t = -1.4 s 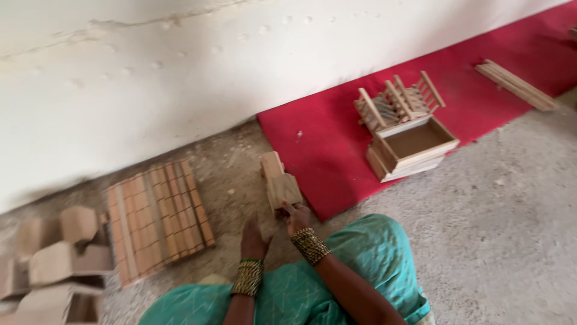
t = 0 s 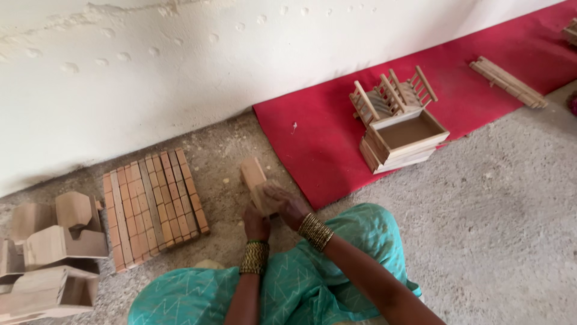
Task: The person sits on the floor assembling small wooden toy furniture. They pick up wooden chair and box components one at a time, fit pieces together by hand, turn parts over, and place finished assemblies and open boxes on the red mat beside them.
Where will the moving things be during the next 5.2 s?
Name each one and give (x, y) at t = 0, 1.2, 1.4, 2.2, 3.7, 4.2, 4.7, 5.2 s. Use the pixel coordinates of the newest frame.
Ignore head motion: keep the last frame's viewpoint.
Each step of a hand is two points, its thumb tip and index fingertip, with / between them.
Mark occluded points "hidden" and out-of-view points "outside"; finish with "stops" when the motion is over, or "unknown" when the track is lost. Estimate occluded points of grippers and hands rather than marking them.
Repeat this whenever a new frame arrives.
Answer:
wooden holder with two hexagonal compartments: (261, 188) (259, 187) (259, 186) (260, 186) (264, 190) (255, 194) (249, 196) (246, 200)
left hand: (266, 210)/(261, 198) (283, 210)/(259, 189) (272, 207)/(262, 194) (262, 202)/(260, 195) (260, 204)/(252, 196) (243, 203)/(239, 196) (226, 212)/(227, 206) (219, 222)/(221, 219)
right hand: (275, 201)/(265, 191) (276, 197)/(268, 189) (275, 198)/(271, 192) (274, 203)/(271, 199) (290, 195)/(287, 190) (277, 212)/(275, 210) (266, 198)/(264, 197) (253, 220)/(251, 217)

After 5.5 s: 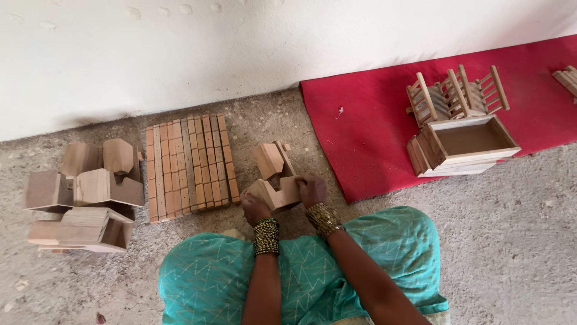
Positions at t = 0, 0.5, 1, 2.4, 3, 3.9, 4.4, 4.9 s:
wooden holder with two hexagonal compartments: (275, 178) (273, 179) (273, 178) (298, 185) (300, 185) (300, 182) (301, 182) (302, 187)
left hand: (247, 194)/(247, 191) (244, 191)/(245, 191) (270, 187)/(235, 187) (308, 215)/(320, 203) (309, 218)/(321, 205) (306, 212)/(317, 200) (299, 204)/(281, 174) (300, 208)/(280, 177)
right hand: (298, 177)/(297, 176) (301, 187)/(298, 184) (296, 195)/(293, 191) (318, 185)/(319, 179) (328, 170)/(327, 167) (337, 168)/(334, 170) (327, 166)/(326, 161) (312, 175)/(305, 169)

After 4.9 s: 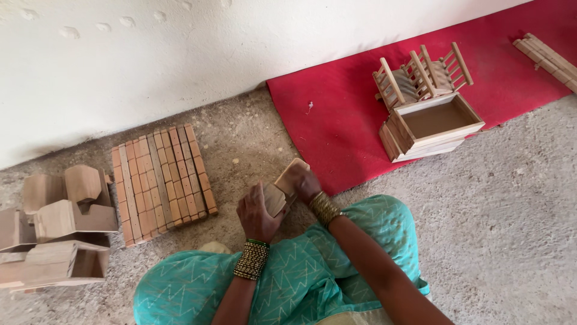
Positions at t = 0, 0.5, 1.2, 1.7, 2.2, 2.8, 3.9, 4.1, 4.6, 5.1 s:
wooden holder with two hexagonal compartments: (283, 187) (282, 187) (282, 194) (281, 194) (279, 193) (280, 193) (278, 194) stops
left hand: (283, 208)/(259, 180) (283, 204)/(257, 178) (269, 198)/(245, 192) (266, 200)/(244, 189) (258, 198)/(243, 192) (258, 197)/(244, 193) (258, 197)/(251, 208) stops
right hand: (291, 173)/(284, 168) (302, 166)/(295, 167) (290, 183)/(289, 181) (295, 173)/(289, 170) (299, 187)/(296, 185) (296, 188)/(293, 188) (297, 176)/(295, 169) (296, 180)/(292, 167) (291, 177)/(290, 171) (291, 182)/(289, 177)

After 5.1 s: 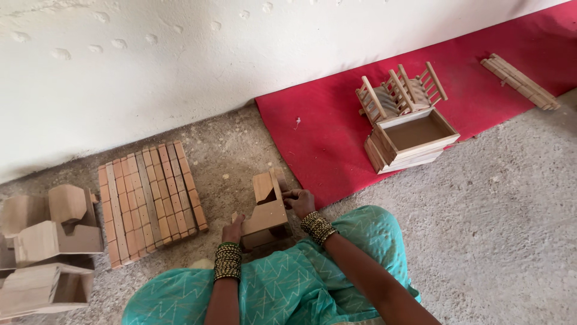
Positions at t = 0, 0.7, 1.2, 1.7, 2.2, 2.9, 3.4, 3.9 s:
wooden holder with two hexagonal compartments: (266, 210) (268, 208) (226, 181) (90, 250) (128, 284) (119, 194) (113, 204) (110, 204)
left hand: (246, 211)/(243, 226) (250, 204)/(254, 210) (227, 194)/(194, 190) (117, 255)/(78, 259) (152, 294)/(119, 296) (146, 203)/(114, 192) (123, 218)/(86, 217) (100, 223)/(86, 219)
right hand: (281, 196)/(279, 191) (283, 190)/(280, 190) (303, 176)/(302, 175) (306, 175)/(304, 174) (308, 175)/(306, 173) (305, 176)/(304, 174) (321, 163)/(319, 162) (379, 146)/(378, 142)

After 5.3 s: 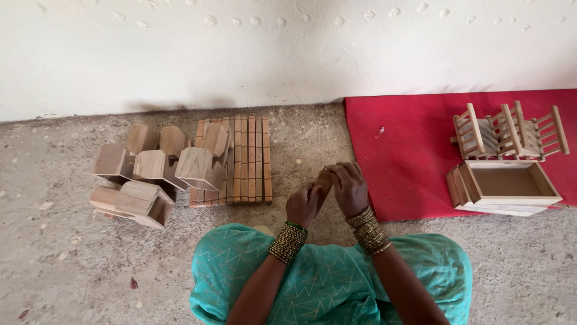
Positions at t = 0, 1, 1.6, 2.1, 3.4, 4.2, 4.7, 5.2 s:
shallow rectangular wooden tray: (322, 187) (310, 186) (288, 188) (317, 190) (326, 203) (317, 211) (308, 216) (317, 211)
left hand: (320, 186)/(315, 183) (297, 175)/(305, 186) (266, 169)/(273, 188) (279, 180)/(295, 187) (292, 183)/(292, 204) (313, 199)/(296, 194) (321, 204)/(313, 192) (324, 204)/(320, 186)
right hand: (332, 172)/(332, 168) (312, 194)/(308, 190) (295, 203)/(294, 199) (303, 201)/(301, 194) (320, 208)/(318, 190) (332, 206)/(330, 194) (327, 209)/(324, 201) (353, 193)/(351, 189)

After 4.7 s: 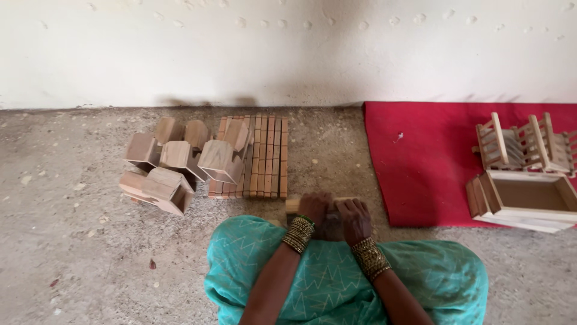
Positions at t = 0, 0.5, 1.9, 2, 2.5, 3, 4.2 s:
shallow rectangular wooden tray: (321, 216) (330, 213) (348, 195) (353, 197) (342, 200) (342, 192) (343, 200)
left hand: (334, 207)/(327, 194) (338, 206)/(335, 189) (346, 207)/(334, 193) (347, 206)/(337, 190) (341, 208)/(331, 185) (338, 186)/(320, 183) (322, 188)/(321, 187)
right hand: (340, 210)/(338, 203) (367, 197)/(366, 193) (369, 196)/(363, 187) (381, 191)/(379, 185) (367, 197)/(365, 198) (370, 193)/(369, 188) (345, 193)/(345, 189)

